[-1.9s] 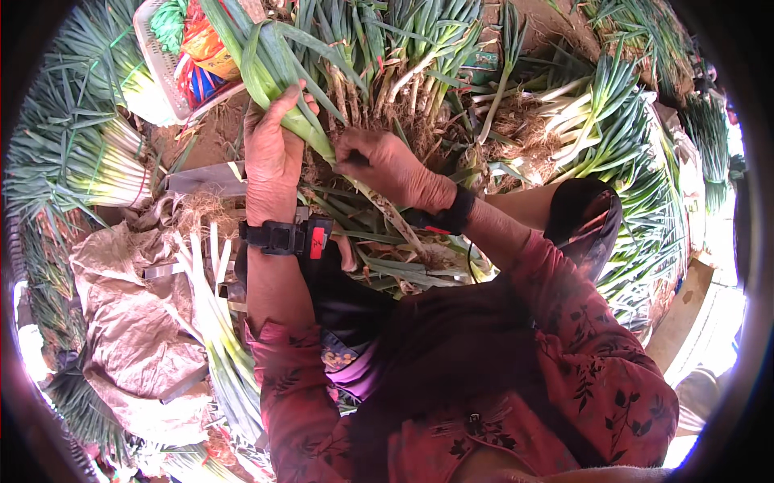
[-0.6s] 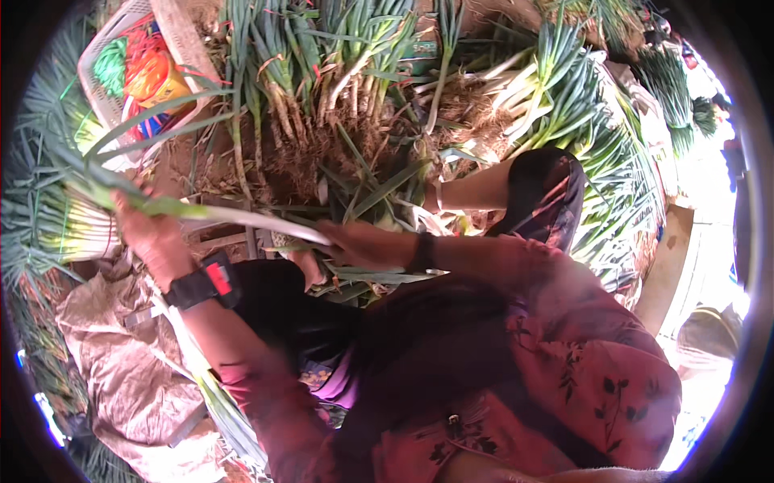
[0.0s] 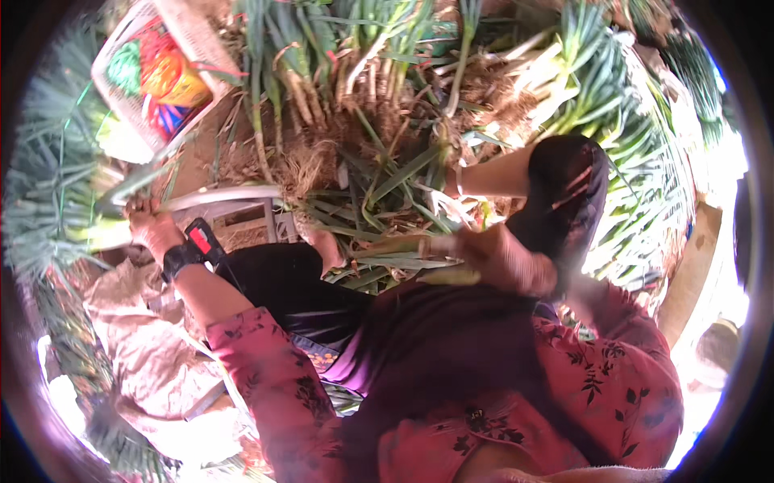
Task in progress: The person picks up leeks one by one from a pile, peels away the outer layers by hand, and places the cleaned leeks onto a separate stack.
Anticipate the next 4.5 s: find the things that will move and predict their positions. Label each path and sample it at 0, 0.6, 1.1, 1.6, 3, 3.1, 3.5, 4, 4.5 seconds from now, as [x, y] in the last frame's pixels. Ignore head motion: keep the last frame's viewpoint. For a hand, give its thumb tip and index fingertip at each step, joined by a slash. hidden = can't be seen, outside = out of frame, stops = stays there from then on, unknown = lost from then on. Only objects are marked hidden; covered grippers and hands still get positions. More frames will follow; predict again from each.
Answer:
leek with long white stalk: [163, 205] [414, 33] [461, 51] [461, 58] stops
leek with curved white stalk: hidden hidden hidden [396, 87] [246, 143] [247, 133] [244, 139] [229, 147] [243, 112]
left hand: [130, 205]/[133, 207] [337, 54]/[338, 50] [345, 97]/[338, 102] [370, 115]/[372, 122] [225, 150]/[209, 128] [247, 142]/[225, 124] [246, 153]/[227, 159] [221, 157]/[201, 162] [269, 182]/[263, 182]
right hand: [444, 252]/[437, 239] [415, 104]/[409, 105] [448, 90]/[453, 78] [391, 86]/[391, 94] [338, 203]/[332, 200] [336, 207]/[337, 207] [339, 220]/[344, 220] [364, 249]/[351, 248] [325, 180]/[313, 153]

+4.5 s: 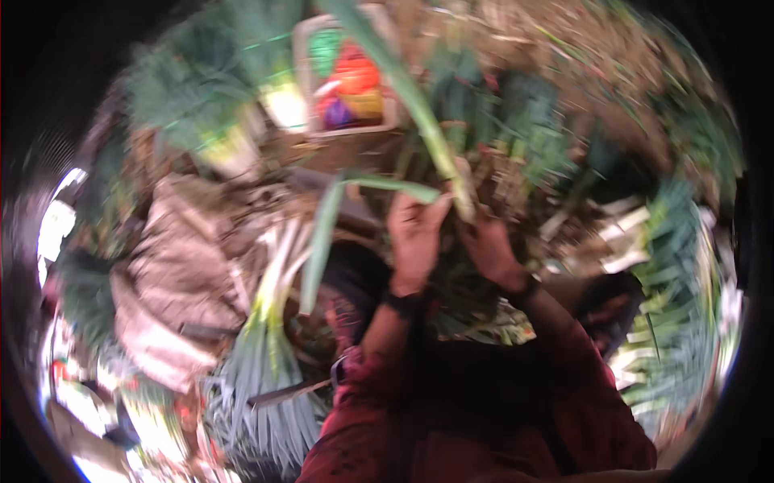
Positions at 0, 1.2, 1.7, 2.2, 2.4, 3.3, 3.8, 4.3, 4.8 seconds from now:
leek with curved white stalk: [438, 147] [439, 123] [426, 146] [397, 153] [369, 158] [411, 156] [403, 162] [389, 167] [394, 169]
left hand: [445, 198]/[443, 195] [461, 181]/[459, 185] [441, 205]/[438, 199] [361, 127]/[393, 120] [327, 126]/[361, 118] [388, 129]/[406, 124] [385, 128]/[396, 123] [347, 132]/[351, 127] [364, 135]/[364, 143]
right hand: [462, 225]/[466, 204] [489, 223]/[498, 199] [480, 232]/[486, 214] [428, 214]/[424, 194] [433, 264]/[427, 250] [437, 212]/[437, 200] [471, 193]/[470, 195] [473, 259]/[474, 251] [435, 222]/[442, 212]

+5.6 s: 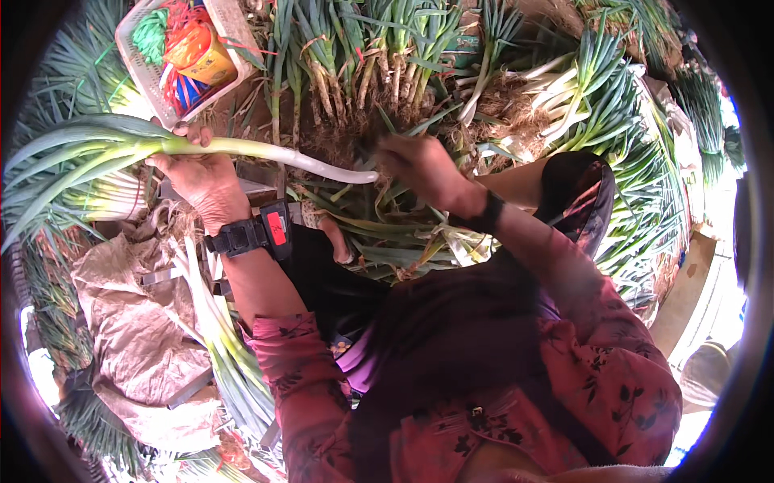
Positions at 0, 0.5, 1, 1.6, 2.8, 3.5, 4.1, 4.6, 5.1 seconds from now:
leek with curved white stalk: [212, 145] [240, 128] [445, 29] [519, 53] stops
leek with broad green leaves: hidden hidden hidden [425, 78] [331, 110] [275, 137] [297, 133] [265, 130] [249, 120]
left hand: [146, 153]/[160, 120] [160, 124]/[186, 87] [369, 52]/[374, 47] [275, 98]/[306, 103] [282, 85]/[298, 80] [172, 125]/[197, 106] [232, 93]/[246, 78] [198, 104]/[207, 97] [168, 121]/[196, 90]
right hand: [381, 168]/[378, 158] [426, 163]/[424, 167] [434, 117]/[427, 128] [406, 98]/[413, 99] [360, 177]/[352, 174] [424, 205]/[416, 199] [326, 157]/[328, 132] [412, 229]/[408, 224] [343, 137]/[336, 122]

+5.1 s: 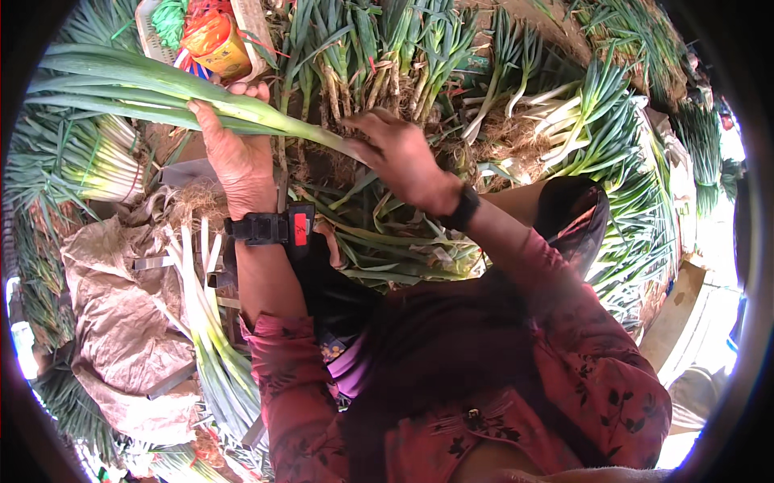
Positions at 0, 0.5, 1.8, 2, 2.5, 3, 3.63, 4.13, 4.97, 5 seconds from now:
leek with broad green leaves: [266, 118] [262, 149] [242, 176] [222, 175] [259, 154] [260, 158] [252, 144] [239, 135] [293, 107] [304, 105]
left hand: [187, 108]/[217, 82] [183, 121]/[204, 87] [147, 150]/[157, 132] [137, 157]/[144, 137] [186, 116]/[202, 87] [181, 122]/[205, 90] [181, 118]/[207, 104] [192, 107]/[218, 86] [290, 69]/[296, 72] [323, 64]/[327, 64]
right hand: [354, 145]/[349, 130] [358, 138]/[349, 141] [397, 183]/[394, 180] [440, 227]/[436, 221] [327, 158]/[323, 157] [318, 176]/[313, 164] [313, 156]/[302, 149] [355, 235]/[347, 235] [379, 199]/[374, 187] [374, 197]/[370, 188]

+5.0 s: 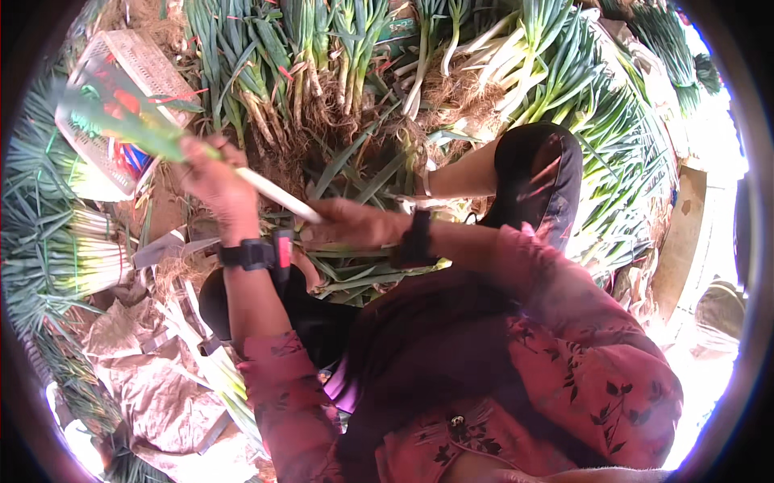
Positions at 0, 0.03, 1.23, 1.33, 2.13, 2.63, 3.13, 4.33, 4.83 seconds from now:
leek with broad green leaves: [215, 157] [225, 150] [434, 35] stops
thick leafy leek: hidden hidden [265, 78] [276, 123] [230, 201] [196, 214] [202, 211] [201, 112] [195, 145]
left hand: [173, 150]/[183, 145] [196, 133]/[206, 125] [192, 199]/[207, 192] [196, 196]/[212, 186] [173, 179]/[186, 154] [134, 219]/[144, 188] [145, 201]/[152, 181] [337, 271]/[341, 249] [200, 166]/[220, 141]
right hand: [313, 233]/[308, 218] [308, 231]/[305, 219] [282, 140]/[268, 119] [296, 206]/[287, 203] [329, 271]/[333, 268] [297, 174]/[291, 182] [344, 219]/[338, 203] [317, 196]/[316, 177] [335, 244]/[332, 230]

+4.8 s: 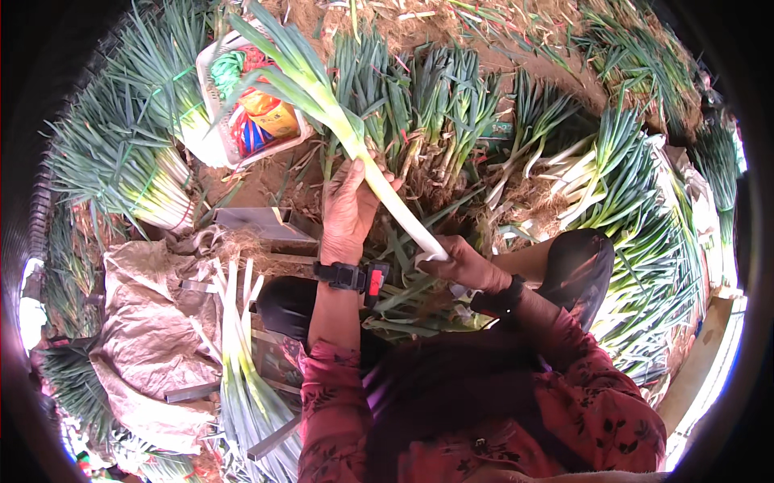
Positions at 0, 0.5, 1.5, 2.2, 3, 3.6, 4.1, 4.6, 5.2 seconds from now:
thick leafy leek: [357, 147] [356, 150] [354, 166] [352, 137] [356, 148] [287, 180] [251, 184] [275, 181] [256, 196]
long outer leek leaf: hidden hidden [280, 88] [533, 300] [538, 299] [525, 285] [536, 300] [494, 252] [500, 253]
left hand: [359, 161]/[375, 154] [363, 155]/[370, 141] [361, 169]/[350, 163] [377, 160]/[346, 142] [400, 191]/[403, 193] [268, 165]/[285, 157] [220, 164]/[235, 166] [235, 149]/[265, 136] [212, 162]/[244, 152]
right hand: [420, 265]/[420, 255] [412, 286]/[405, 266] [438, 250]/[441, 231] [422, 235]/[422, 230] [434, 239]/[437, 224] [391, 243]/[387, 217] [459, 257]/[453, 274] [370, 256]/[370, 256] [407, 232]/[404, 240]

